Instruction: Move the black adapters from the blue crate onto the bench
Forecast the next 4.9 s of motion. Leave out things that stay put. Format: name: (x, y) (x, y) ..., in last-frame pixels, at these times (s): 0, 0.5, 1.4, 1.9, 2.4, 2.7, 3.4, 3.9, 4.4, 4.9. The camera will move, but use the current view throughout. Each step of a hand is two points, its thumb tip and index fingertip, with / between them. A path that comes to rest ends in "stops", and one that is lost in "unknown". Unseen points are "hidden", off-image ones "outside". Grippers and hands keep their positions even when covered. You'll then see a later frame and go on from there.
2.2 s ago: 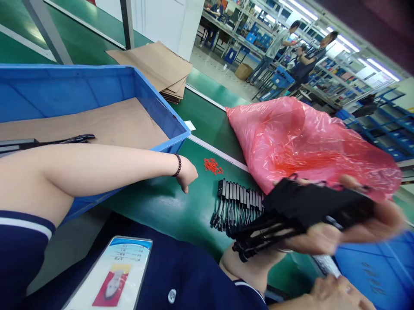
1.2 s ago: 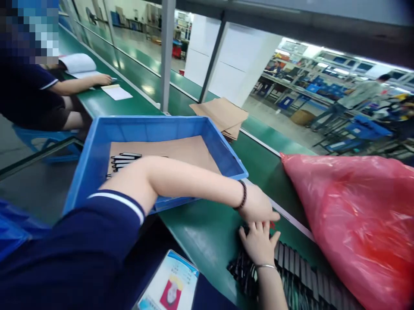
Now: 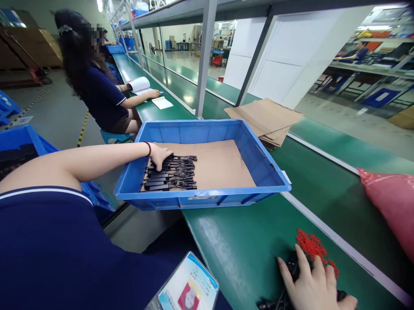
bunch of black cabled adapters: (172, 162) (177, 161) (193, 155) (323, 205) outside outside (372, 262) (380, 283) (385, 224) (374, 219)
left hand: (159, 172)/(174, 153) (169, 169)/(179, 152) (184, 161)/(199, 143) (299, 203)/outside unknown
right hand: (285, 261)/(300, 246) (285, 264)/(300, 249) (283, 265)/(300, 251) (310, 251)/outside unknown

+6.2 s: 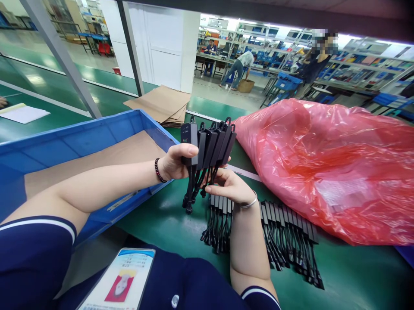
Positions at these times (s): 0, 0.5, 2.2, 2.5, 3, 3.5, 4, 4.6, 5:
bunch of black cabled adapters: (206, 156) (209, 162) (201, 151) (202, 152) (204, 166) (204, 174) (207, 171) (209, 172) (215, 168)
left hand: (196, 151)/(223, 150) (197, 161)/(220, 164) (193, 138)/(217, 138) (193, 142)/(219, 139) (209, 163)/(224, 159) (219, 176)/(230, 169) (218, 171)/(227, 165) (216, 177)/(229, 168) (214, 151)/(231, 154)
right hand: (208, 190)/(203, 184) (207, 198)/(202, 187) (205, 197)/(196, 183) (207, 195)/(196, 180) (196, 189)/(220, 148) (196, 187)/(212, 159) (195, 177)/(209, 149) (192, 178)/(219, 149) (209, 171)/(225, 145)

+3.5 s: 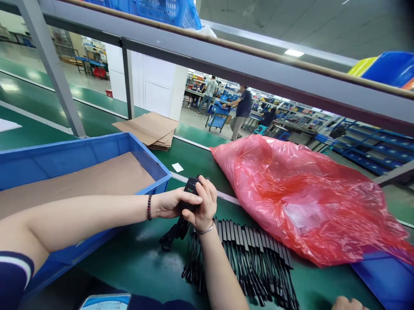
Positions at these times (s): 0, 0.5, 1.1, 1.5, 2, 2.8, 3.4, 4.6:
bunch of black cabled adapters: (188, 200) (191, 197) (192, 198) (197, 194) (214, 203) (153, 237) (172, 235) (177, 232)
left hand: (200, 202)/(210, 195) (200, 197)/(208, 191) (198, 203)/(209, 194) (196, 179)/(211, 182) (195, 173)/(202, 174) (193, 168)/(193, 164) (199, 181)/(200, 179) (167, 237)/(168, 229)
right hand: (180, 213)/(195, 186) (178, 203)/(193, 176) (176, 204)/(200, 177) (192, 197)/(206, 173) (233, 194)/(229, 175) (144, 227)/(156, 208) (166, 217)/(179, 205) (189, 276)/(194, 263)

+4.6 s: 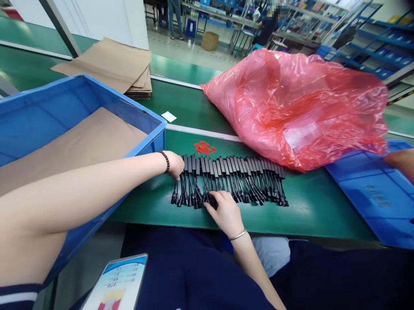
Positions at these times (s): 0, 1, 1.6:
right hand: (208, 203)/(210, 195) (196, 198)/(202, 196) (193, 201)/(197, 193)

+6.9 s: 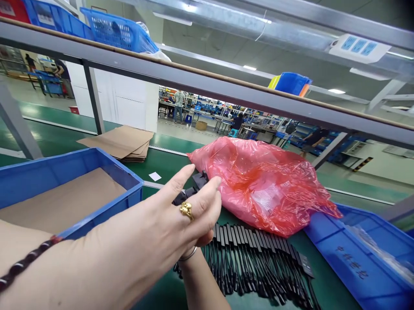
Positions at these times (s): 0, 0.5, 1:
bunch of black cabled adapters: (194, 189) (207, 185) (169, 188)
left hand: (177, 260)/(216, 242) (165, 224)/(218, 209) (167, 224)/(172, 160)

